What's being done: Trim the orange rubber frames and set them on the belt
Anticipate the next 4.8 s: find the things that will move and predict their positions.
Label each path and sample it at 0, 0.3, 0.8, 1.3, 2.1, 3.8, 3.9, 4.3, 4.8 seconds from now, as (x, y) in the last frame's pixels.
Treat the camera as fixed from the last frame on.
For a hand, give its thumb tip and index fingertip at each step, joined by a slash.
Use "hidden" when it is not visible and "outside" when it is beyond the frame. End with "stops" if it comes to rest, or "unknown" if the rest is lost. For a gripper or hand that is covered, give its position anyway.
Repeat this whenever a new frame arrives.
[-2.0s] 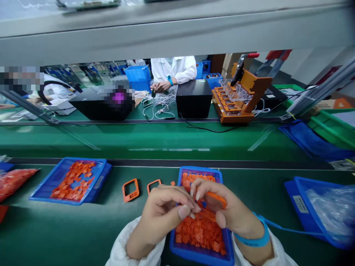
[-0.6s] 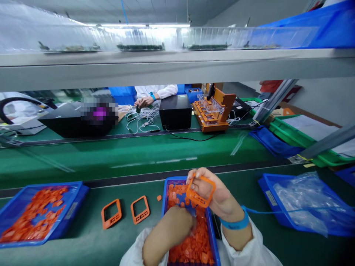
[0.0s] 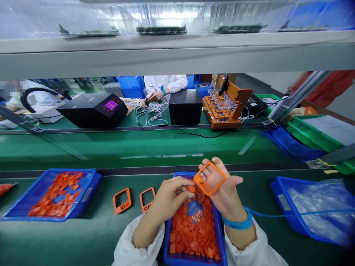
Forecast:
orange rubber frame: (210, 178) (209, 178) (193, 196) (121, 200) stops
orange rubber frame: (148, 199) (148, 199) (148, 199) (148, 199) (149, 198) (204, 223) (204, 222) (204, 222) (196, 211)
left hand: (194, 193)/(196, 186) (203, 203)/(197, 178) (193, 208)/(201, 202) (124, 203)/(125, 200) (152, 202)/(154, 191) (211, 245)/(219, 245) (212, 245)/(220, 245) (210, 241)/(220, 244) (201, 228)/(209, 232)
right hand: (244, 177)/(214, 161) (244, 174)/(216, 169) (213, 174)/(191, 182) (200, 210)/(204, 228) (219, 240)/(220, 243) (220, 243)/(205, 248) (225, 244)/(207, 248) (225, 242)/(210, 245) (218, 226)/(205, 230)

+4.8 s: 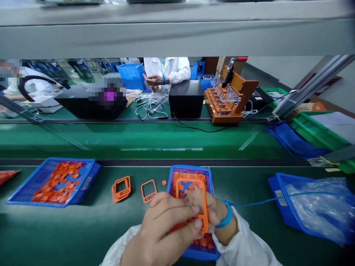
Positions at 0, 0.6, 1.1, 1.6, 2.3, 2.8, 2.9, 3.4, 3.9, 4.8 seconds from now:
orange rubber frame: (191, 205) (210, 169) (206, 170) (205, 169) (201, 177) (195, 181) (196, 184) (199, 191) (202, 195) (198, 221)
left hand: (195, 222)/(202, 226) (185, 199)/(189, 197) (183, 207)/(184, 208) (187, 204)/(188, 200) (180, 175)/(180, 176) (184, 175)/(184, 178) (186, 177)/(191, 180) (197, 207)/(194, 179) (206, 231)/(191, 182) (195, 257)/(181, 202)
right hand: (212, 220)/(200, 223) (213, 157)/(211, 153) (210, 158)/(206, 156) (208, 158)/(205, 156) (209, 170)/(201, 165) (194, 182)/(199, 172) (194, 183)/(200, 175) (206, 185)/(213, 183) (211, 185)/(213, 184) (202, 201)/(203, 197)

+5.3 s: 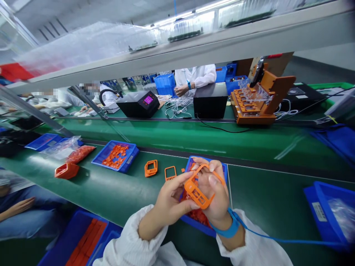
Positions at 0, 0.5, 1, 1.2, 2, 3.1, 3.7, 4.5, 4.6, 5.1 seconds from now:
orange rubber frame: (203, 186) (201, 183) (184, 172) (153, 162) (150, 166) stops
orange rubber frame: (170, 174) (170, 174) (170, 174) (170, 174) (170, 174) (200, 170) (209, 166) (206, 166) (206, 167) (217, 159)
left hand: (198, 209)/(191, 174) (195, 203)/(191, 172) (181, 182)/(185, 178) (156, 169)/(157, 164) (152, 172)/(153, 167) (198, 190)/(196, 191) (203, 196)/(211, 197) (207, 211)/(212, 204) (209, 207)/(210, 205) (206, 194)/(210, 192)
right hand: (208, 175)/(209, 173) (204, 174)/(206, 171) (186, 163)/(187, 159) (192, 162)/(194, 157) (193, 166)/(194, 167) (198, 155)/(189, 156) (205, 152)/(199, 154) (202, 153)/(196, 153) (202, 154)/(196, 154) (223, 145)/(211, 144)

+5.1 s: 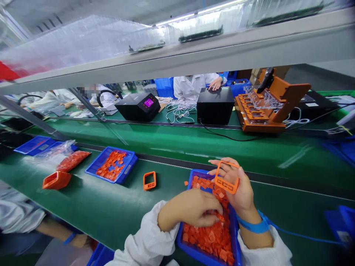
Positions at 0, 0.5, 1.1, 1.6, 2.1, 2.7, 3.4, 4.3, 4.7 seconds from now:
orange rubber frame: (227, 177) (232, 176) (233, 178) (230, 178) (224, 180) (225, 182) (230, 185) (228, 194) (225, 202)
left hand: (216, 220)/(221, 217) (216, 188)/(209, 190) (213, 183)/(214, 177) (209, 174)/(209, 173) (215, 180)/(213, 183) (220, 179)/(221, 178) (218, 181)/(223, 183) (213, 203)/(220, 180) (211, 214)/(216, 186)
right hand: (238, 164)/(222, 161) (251, 166)/(231, 161) (252, 170)/(232, 163) (248, 170)/(227, 164) (238, 169)/(220, 164) (238, 173)/(220, 167) (250, 183)/(227, 172) (256, 191)/(229, 177) (257, 198)/(227, 185)

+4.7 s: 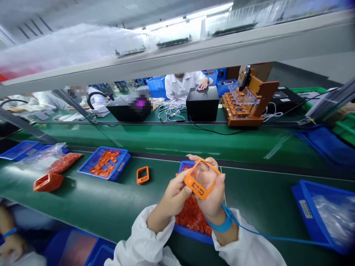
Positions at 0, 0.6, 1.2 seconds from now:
orange rubber frame: (202, 178) (168, 171) (144, 173)
left hand: (191, 188)/(197, 168) (166, 183)/(169, 177) (146, 183)/(152, 169)
right hand: (224, 170)/(203, 163) (192, 160)/(187, 155) (207, 148)/(201, 150)

